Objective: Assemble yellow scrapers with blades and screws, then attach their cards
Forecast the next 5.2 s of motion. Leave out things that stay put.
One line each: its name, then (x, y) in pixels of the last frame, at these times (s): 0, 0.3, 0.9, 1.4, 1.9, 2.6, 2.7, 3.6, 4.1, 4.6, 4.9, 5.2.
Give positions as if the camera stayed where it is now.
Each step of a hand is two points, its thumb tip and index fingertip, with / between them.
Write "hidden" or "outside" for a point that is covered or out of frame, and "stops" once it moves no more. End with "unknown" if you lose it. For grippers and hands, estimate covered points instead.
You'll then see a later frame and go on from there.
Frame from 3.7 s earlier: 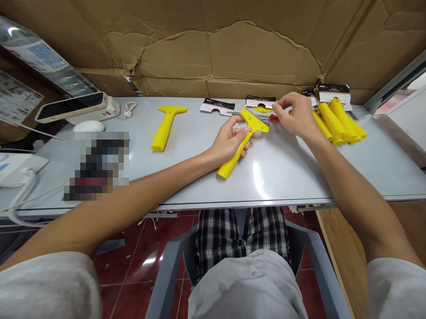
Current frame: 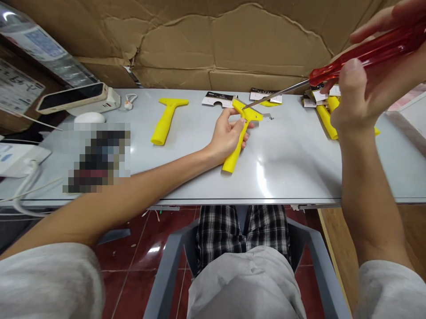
right hand: (365, 54)/(397, 10) (350, 41)/outside (390, 17)/(391, 20) (387, 15)/(383, 25) (383, 16)/(381, 26) (386, 15)/(380, 30) (383, 18)/(375, 31) (343, 48)/(380, 17) (343, 53)/(387, 9) (338, 55)/(389, 7) (343, 48)/(384, 8) (328, 78)/outside

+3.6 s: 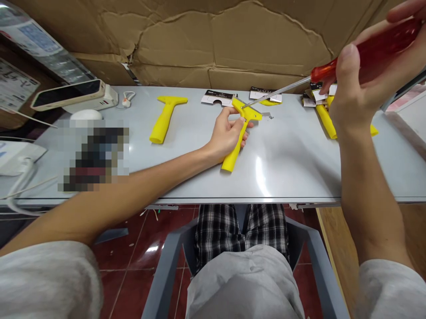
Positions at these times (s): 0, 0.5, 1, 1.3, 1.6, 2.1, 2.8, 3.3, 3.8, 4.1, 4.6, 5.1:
red-handled screwdriver: (323, 73) (322, 69) (320, 73) (321, 72) (319, 70) (318, 70) (317, 73) (317, 75) (317, 74) (316, 72) (315, 75) (312, 69)
right hand: (344, 45)/(382, 13) (344, 50)/(390, 5) (339, 52)/(392, 3) (345, 45)/(387, 3) (329, 75)/outside (335, 58)/(380, 4) (344, 45)/(375, 4) (345, 45)/(372, 7) (353, 45)/(384, 12) (340, 46)/(366, 10) (345, 51)/(361, 18) (316, 81)/(322, 58)

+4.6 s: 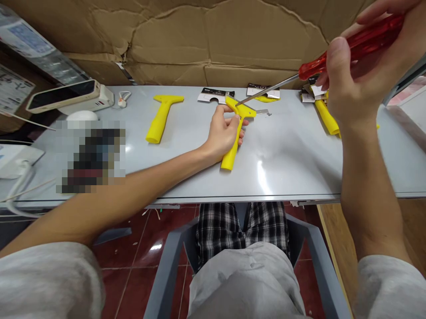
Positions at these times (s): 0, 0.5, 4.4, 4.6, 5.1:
right hand: (342, 41)/(359, 4) (313, 74)/(318, 49) unknown

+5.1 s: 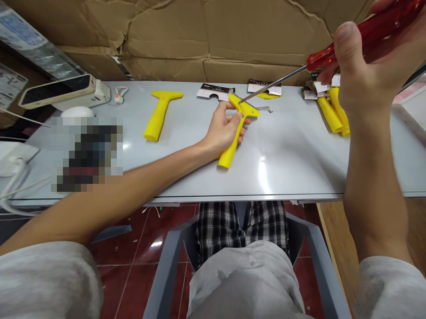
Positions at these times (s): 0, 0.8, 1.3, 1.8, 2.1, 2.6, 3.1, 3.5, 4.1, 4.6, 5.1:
yellow scraper: (236, 129) (237, 131) (237, 130) (237, 129) (236, 128) (234, 122) (237, 116) (244, 113) (255, 110) (257, 108) (262, 102)
red-handled screwdriver: (319, 58) (318, 58) (319, 59) (324, 54) (289, 89) (276, 108) (271, 105) stops
black and white packaging card: (215, 91) (215, 91) (215, 91) (215, 91) (215, 91) (215, 91) (215, 91) (215, 91) (221, 92) (206, 77) (232, 104)
left hand: (246, 113)/(240, 105) (248, 112)/(241, 105) (248, 113)/(240, 105) (247, 112)/(240, 106) (246, 113)/(242, 110) (245, 109)/(246, 108) (243, 100)/(239, 98) (245, 92)/(236, 101) (214, 108)/(218, 92) (213, 93)/(201, 52) (228, 110)/(227, 80)
right hand: (353, 28)/outside (351, 26)/outside (352, 25)/outside (352, 22)/(367, 30) (295, 73)/(312, 77) (279, 114)/(287, 99) (245, 107)/(258, 120) (239, 115)/(251, 124) (249, 119)/(254, 116) (250, 117)/(256, 114) (257, 107)/(263, 105)

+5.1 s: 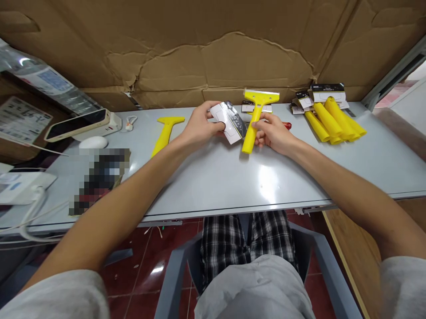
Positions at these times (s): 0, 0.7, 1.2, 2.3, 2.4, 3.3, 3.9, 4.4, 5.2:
yellow scraper: (255, 120) (274, 103) (273, 101) (263, 110) (260, 115) (254, 119) (234, 140) (230, 138) (243, 144)
black and white packaging card: (228, 122) (237, 134) (242, 129) (243, 133) (244, 136) (247, 138) (240, 126) (236, 122) (237, 117)
left hand: (225, 129)/(223, 104) (234, 139)/(234, 116) (240, 139)/(234, 126) (249, 131)/(244, 129) (250, 136)/(245, 130) (254, 140)/(246, 130) (246, 123)/(236, 120) (240, 117)/(222, 98) (242, 122)/(226, 108)
right hand: (250, 125)/(256, 122) (265, 103)/(275, 105) (260, 101)/(269, 106) (250, 116)/(257, 120) (246, 119)/(254, 122) (250, 115)/(258, 116) (252, 108)/(260, 117) (246, 123)/(251, 105) (251, 113)/(257, 103)

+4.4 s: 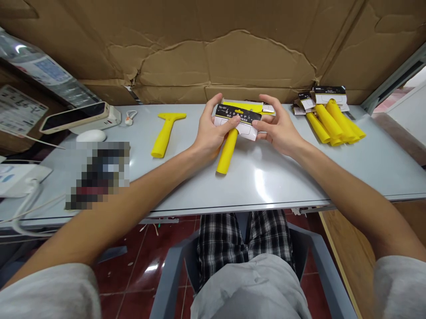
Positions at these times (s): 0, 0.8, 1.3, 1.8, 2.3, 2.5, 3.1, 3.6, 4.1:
yellow scraper: (232, 136) (244, 143) (246, 139) (258, 147) (262, 142) (254, 150) (246, 155) (247, 151) (247, 151)
black and white packaging card: (238, 121) (240, 116) (236, 114) (247, 124) (251, 120) (248, 125) (242, 135) stops
left hand: (244, 116)/(225, 96) (245, 121)/(229, 106) (236, 117)/(222, 103) (240, 114)/(234, 115) (243, 129)/(242, 124) (232, 113)/(233, 116) (236, 133)/(235, 134) (237, 142)/(233, 130) (236, 164)/(228, 146)
right hand: (249, 122)/(254, 104) (254, 112)/(260, 102) (244, 140)/(251, 104) (253, 120)/(256, 111) (260, 118)/(263, 108) (256, 126)/(259, 116) (251, 134)/(252, 133) (254, 132)/(255, 125) (256, 160)/(262, 139)

